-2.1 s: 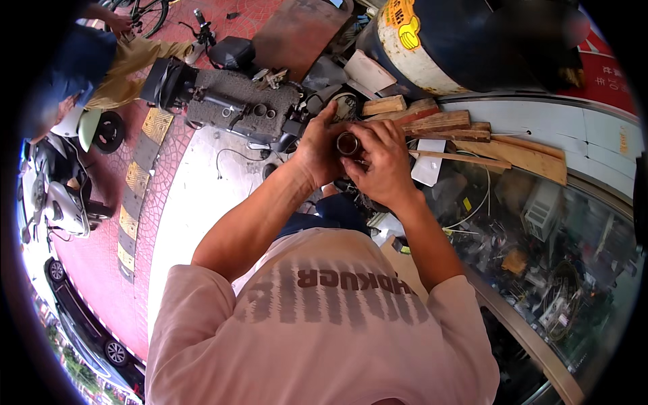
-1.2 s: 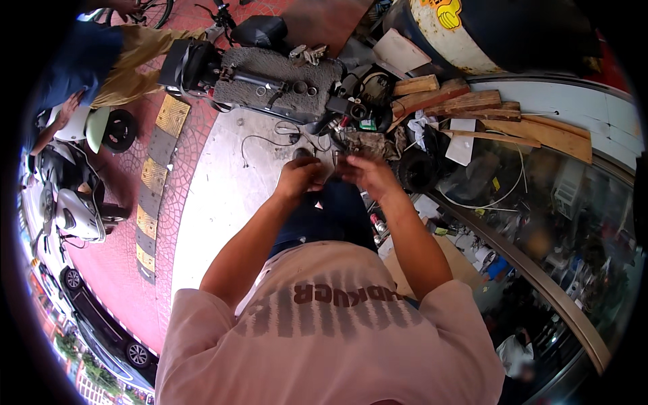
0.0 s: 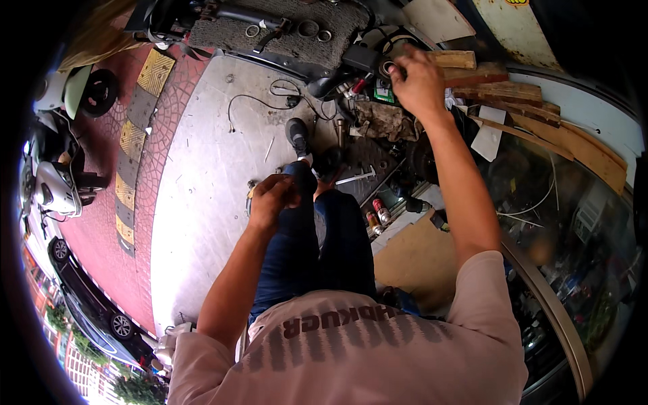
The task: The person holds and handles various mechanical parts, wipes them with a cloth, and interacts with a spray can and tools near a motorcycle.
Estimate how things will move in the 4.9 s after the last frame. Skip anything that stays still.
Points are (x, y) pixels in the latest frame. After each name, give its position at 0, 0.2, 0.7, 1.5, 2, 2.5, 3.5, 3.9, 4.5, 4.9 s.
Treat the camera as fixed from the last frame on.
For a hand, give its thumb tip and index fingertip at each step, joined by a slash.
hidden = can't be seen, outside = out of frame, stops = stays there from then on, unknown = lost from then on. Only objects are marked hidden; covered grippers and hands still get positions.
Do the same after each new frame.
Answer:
left hand: (287, 178)/(293, 179) (277, 180)/(284, 179) (258, 156)/(267, 157) (285, 122)/(290, 123) (255, 119)/(262, 117) (271, 111)/(276, 111) (277, 117)/(279, 118) (290, 112)/(295, 105) (432, 92)/(452, 82) (443, 52)/(417, 27)
right hand: (394, 68)/(398, 60) (408, 21)/(425, 2) outside (370, 11)/outside (415, 66)/(423, 47) (403, 94)/(402, 63) (386, 80)/(398, 55) (340, 94)/(356, 74) (306, 114)/(309, 105) (314, 100)/(312, 96)

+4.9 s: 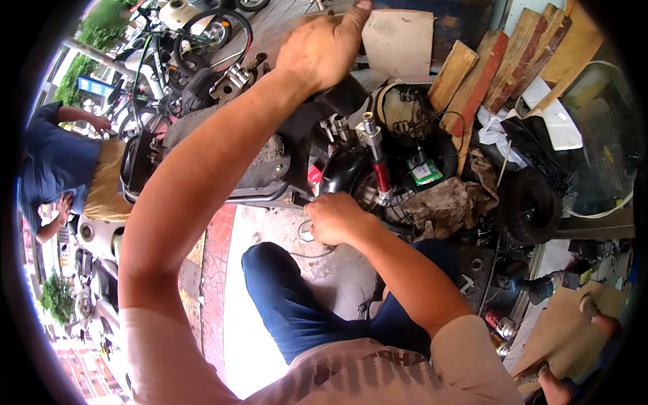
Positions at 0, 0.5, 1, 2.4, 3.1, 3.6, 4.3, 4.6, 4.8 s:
metal bearing cup ring: (296, 91) (296, 91) (296, 91) (296, 91) (296, 91) (296, 91) (303, 81) (312, 78) (309, 78)
left hand: (373, 9)/(341, 32) (400, 86)/(416, 48) (349, 10)/(320, 40) (426, 42)/(417, 33) (380, 83)/(372, 24) (258, 203)/(265, 196) (261, 204)/(256, 198) (263, 193)/(258, 183) (264, 192)/(261, 182)
right hand: (321, 225)/(321, 222) (319, 237)/(321, 229) (311, 235)/(312, 229) (322, 213)/(321, 198) (326, 204)/(325, 192) (399, 87)/(398, 71) (355, 85)/(344, 63) (358, 90)/(346, 65) (352, 93)/(340, 66)

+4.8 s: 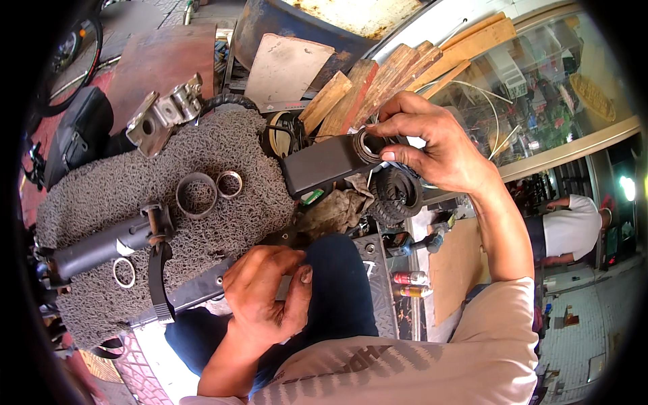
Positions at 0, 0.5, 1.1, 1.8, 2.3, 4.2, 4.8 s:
left hand: (302, 269)/(299, 259) (172, 356)/(161, 319) (108, 165)/(112, 173) (110, 178)/(110, 190) (124, 170)/(119, 176) (129, 159)/(125, 173) (134, 151)/(128, 166)
right hand: (386, 159)/(377, 132) (382, 153)/(369, 129) (380, 163)/(358, 139) (379, 129)/(363, 120) (385, 167)/(365, 138) (371, 159)/(364, 135) (319, 193)/(260, 143)

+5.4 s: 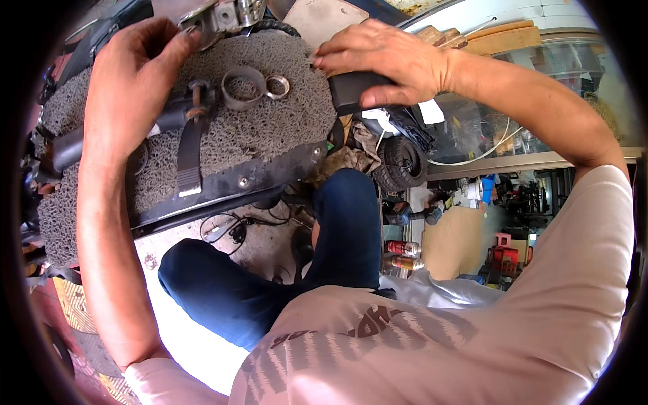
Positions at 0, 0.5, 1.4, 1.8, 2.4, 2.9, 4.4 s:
left hand: (194, 37)/(181, 47) (202, 28)/(187, 43) (197, 37)/(189, 43) (214, 35)/(197, 39) (196, 42)/(187, 52) (187, 41)/(176, 56) (176, 36)/(168, 45)
right hand: (364, 94)/(330, 55) (364, 90)/(336, 42) (389, 26)/(394, 53) (369, 88)/(335, 48) (368, 83)/(344, 46) (363, 81)/(340, 45) (362, 55)/(350, 21)

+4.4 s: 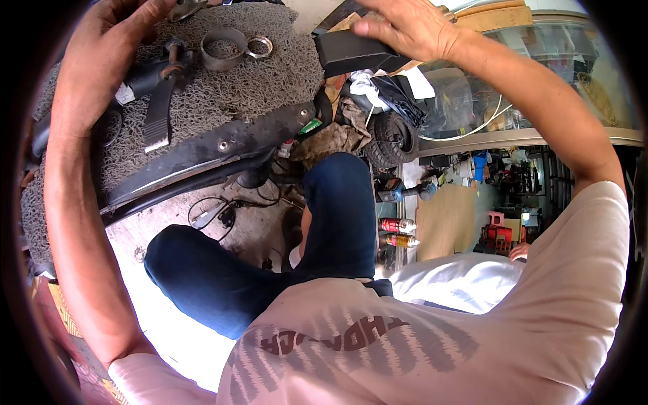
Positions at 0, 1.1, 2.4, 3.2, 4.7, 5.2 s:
left hand: (164, 7)/(155, 19) outside (382, 9)/(345, 16) (380, 10)/(343, 14) (419, 43)/(388, 34) (414, 45)/(388, 43)
right hand: (354, 21)/outside (368, 69)/(345, 65) (354, 68)/(334, 63) (345, 64)/(325, 62) (341, 62)/(318, 61) (358, 62)/(336, 56)

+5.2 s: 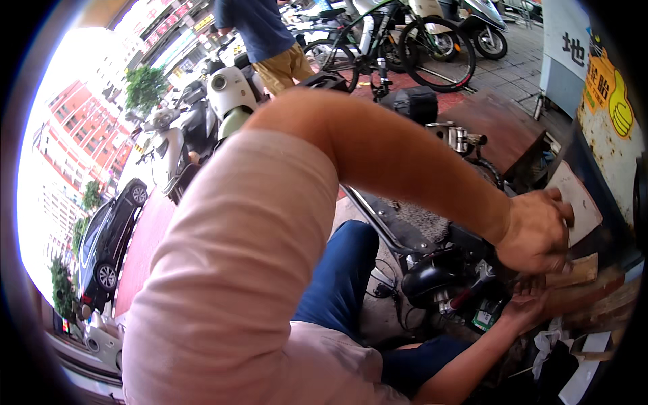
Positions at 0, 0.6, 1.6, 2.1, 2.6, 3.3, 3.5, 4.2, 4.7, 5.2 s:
metal bearing cup ring: hidden hidden hidden (517, 237) (519, 241) (531, 256) stops
left hand: (558, 266)/(545, 255) (522, 306)/(537, 287) (551, 259)/(550, 241) (512, 214)/(520, 203) (372, 106)/(378, 100) (379, 126)/(381, 121) stops
right hand: (551, 289)/(546, 274) (548, 281)/(539, 263) (544, 263)/(529, 254) (545, 269)/(532, 259) (523, 246)/(529, 228) (523, 262)/(534, 245) (517, 264)/(526, 240) (522, 260)/(536, 242) (522, 257)/(535, 244) (516, 254)/(540, 244)

